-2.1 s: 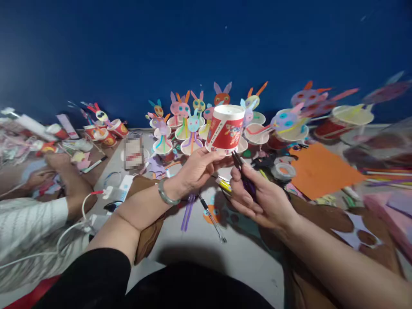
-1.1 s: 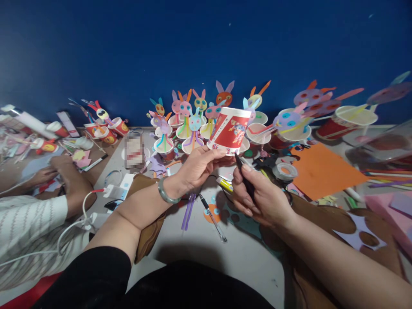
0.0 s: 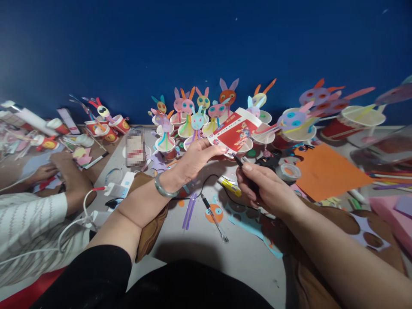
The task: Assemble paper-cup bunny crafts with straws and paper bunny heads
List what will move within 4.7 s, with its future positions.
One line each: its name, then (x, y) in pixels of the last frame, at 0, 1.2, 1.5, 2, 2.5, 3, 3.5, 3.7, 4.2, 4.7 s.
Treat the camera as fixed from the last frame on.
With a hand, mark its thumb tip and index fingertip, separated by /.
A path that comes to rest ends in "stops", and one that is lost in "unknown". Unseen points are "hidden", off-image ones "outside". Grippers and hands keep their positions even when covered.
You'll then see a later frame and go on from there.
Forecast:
red paper cup: (236, 134) (238, 136) (239, 136) (234, 134) (247, 158) (249, 154) (246, 152) (243, 152) (233, 160) (234, 159)
black thread snips: (246, 173) (246, 174) (247, 174) (265, 189) (278, 149) (265, 172) (274, 153) (270, 151) (261, 160) (253, 164)
left hand: (231, 146)/(230, 150) (230, 147)/(229, 150) (230, 148)/(228, 151) (228, 145)/(231, 145) (237, 150)/(232, 160) (240, 159)/(233, 160) (234, 153)/(229, 155) (232, 151)/(228, 151) (230, 154)/(222, 156) (235, 154)/(229, 156)
right hand: (238, 162)/(242, 181) (240, 161)/(241, 180) (239, 162)/(241, 181) (252, 192)/(256, 182) (252, 158)/(262, 161) (256, 148)/(255, 158) (254, 149)/(255, 158) (251, 150)/(255, 161) (242, 156)/(251, 166) (245, 167)/(247, 163)

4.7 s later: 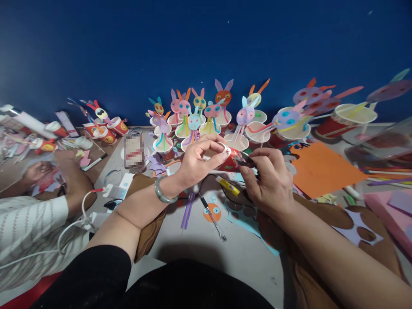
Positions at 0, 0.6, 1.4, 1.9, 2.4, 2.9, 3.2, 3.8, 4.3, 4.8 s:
red paper cup: (229, 159) (228, 161) (228, 163) (229, 163) (228, 163) (227, 163) (227, 166) (228, 170) (228, 171) (225, 176)
left hand: (229, 154)/(224, 156) (232, 160)/(227, 160) (232, 159)/(225, 161) (232, 160)/(226, 161) (233, 159)/(225, 163) (231, 157)/(225, 161) (232, 160)/(226, 163) (232, 159)/(223, 165) stops
right hand: (240, 166)/(242, 162) (238, 165)/(242, 167) (239, 165)/(240, 171) (238, 165)/(240, 171) (240, 165)/(242, 173) (238, 165)/(243, 172) (238, 165)/(241, 172) (238, 166)/(240, 174) stops

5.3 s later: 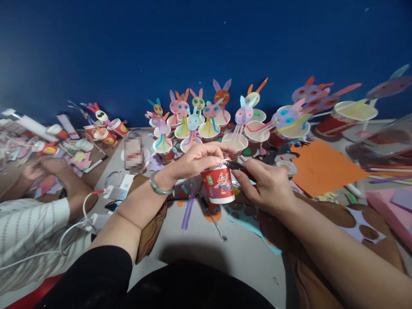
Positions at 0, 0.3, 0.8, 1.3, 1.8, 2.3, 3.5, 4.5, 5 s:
red paper cup: (218, 181) (214, 187) (212, 187) (215, 183) (213, 187) (209, 188) (229, 159) (226, 151) (228, 151)
black thread snips: (239, 167) (237, 170) (236, 170) (236, 167) (235, 169) (234, 171) (252, 162) hidden hidden
left hand: (223, 162)/(219, 169) (224, 166)/(216, 172) (225, 164)/(215, 171) (223, 162)/(215, 168) (225, 164)/(214, 171) (224, 167)/(214, 172) (222, 147)/(226, 152) (224, 164)/(220, 143) (230, 167)/(223, 127)
right hand: (234, 169)/(242, 177) (233, 172)/(241, 181) (233, 172)/(241, 181) (232, 170)/(235, 172) (232, 173)/(240, 177) (231, 175)/(240, 180) (234, 162)/(242, 152) (221, 168)/(232, 150) (227, 165)/(234, 152)

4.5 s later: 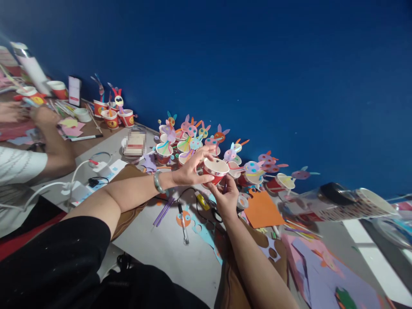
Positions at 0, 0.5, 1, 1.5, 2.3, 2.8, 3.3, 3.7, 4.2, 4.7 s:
red paper cup: (215, 171) (215, 172) (206, 175) (200, 177) (195, 172) (194, 167) (185, 151) (197, 164) (220, 165) (211, 163)
black thread snips: hidden hidden hidden hidden hidden (199, 212) (187, 231) (190, 233) (194, 235) (197, 238)
purple straws: (164, 212) (164, 212) (164, 212) (164, 212) (164, 212) (164, 212) (164, 212) (159, 214) (157, 220) (132, 249)
left hand: (213, 179)/(215, 164) (215, 182)/(218, 155) (207, 183)/(207, 158) (203, 191)/(204, 167) (200, 178)/(196, 159) (200, 175)/(193, 156) (192, 157)/(183, 138) (200, 173)/(193, 152) (219, 178)/(218, 153) (212, 174)/(211, 151)
right hand: (207, 182)/(217, 173) (210, 182)/(217, 175) (202, 185)/(204, 178) (197, 188)/(203, 182) (190, 211)/(194, 205) (195, 211)/(195, 206) (182, 224)/(191, 222) (163, 211)/(162, 209) (163, 212)/(163, 213) (132, 233)/(129, 229)

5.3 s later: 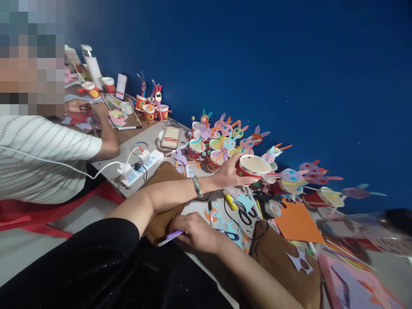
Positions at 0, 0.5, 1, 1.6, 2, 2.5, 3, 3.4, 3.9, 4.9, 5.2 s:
red paper cup: (252, 169) (252, 178) (252, 184) (253, 187) (253, 211) (258, 213) (257, 208) (256, 207) (255, 210) (254, 209) (252, 207)
purple straws: (171, 237) (276, 182) (286, 188) (309, 196) (290, 199) (289, 188) (288, 184) (286, 184) (283, 185) (279, 188) (279, 187)
left hand: (259, 182)/(251, 159) (258, 195)/(256, 168) (255, 202)/(252, 171) (251, 204)/(259, 175) (242, 224)/(271, 203) (250, 233)/(263, 209) (246, 228)/(267, 202) (245, 227)/(266, 199) (243, 230)/(263, 204) (246, 226)/(259, 207) (247, 222)/(259, 208)
right hand: (170, 235)/(168, 234) (274, 187)/(263, 185) (290, 196)/(286, 192) (303, 194)/(315, 191) (281, 196)/(286, 189) (279, 184)/(284, 184) (282, 183)/(283, 179) (283, 183)/(281, 178) (281, 182)/(277, 176) (275, 184)/(270, 175) (274, 183)/(269, 174)

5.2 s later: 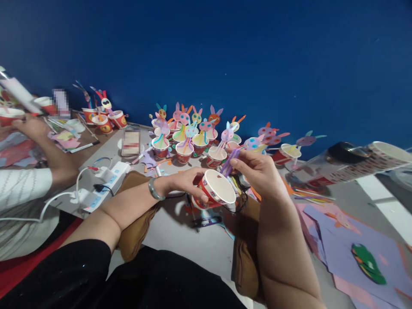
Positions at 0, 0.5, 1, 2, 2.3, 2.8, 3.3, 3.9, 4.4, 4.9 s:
red paper cup: (215, 189) (219, 194) (219, 194) (213, 172) (212, 184) (202, 174) (207, 180) (197, 183) stops
purple straws: (230, 161) (231, 163) (229, 168) (250, 156) (248, 157) (246, 160) (247, 160) (208, 178) (205, 173) (204, 172)
left hand: (208, 207)/(222, 187) (211, 215)/(220, 190) (212, 206)/(225, 187) (215, 185)/(215, 163) (210, 198)/(215, 175) (199, 186)/(209, 167) (204, 190)/(213, 171) (215, 171)/(214, 169) (214, 166)/(208, 169) (210, 161)/(206, 161)
right hand: (226, 160)/(222, 151) (223, 158)/(230, 168) (228, 151)/(228, 159) (262, 141)/(264, 149) (261, 142)/(261, 150) (258, 142)/(258, 150) (258, 143)/(259, 152) (207, 161)/(213, 169) (209, 160)/(215, 163) (205, 163)/(212, 162)

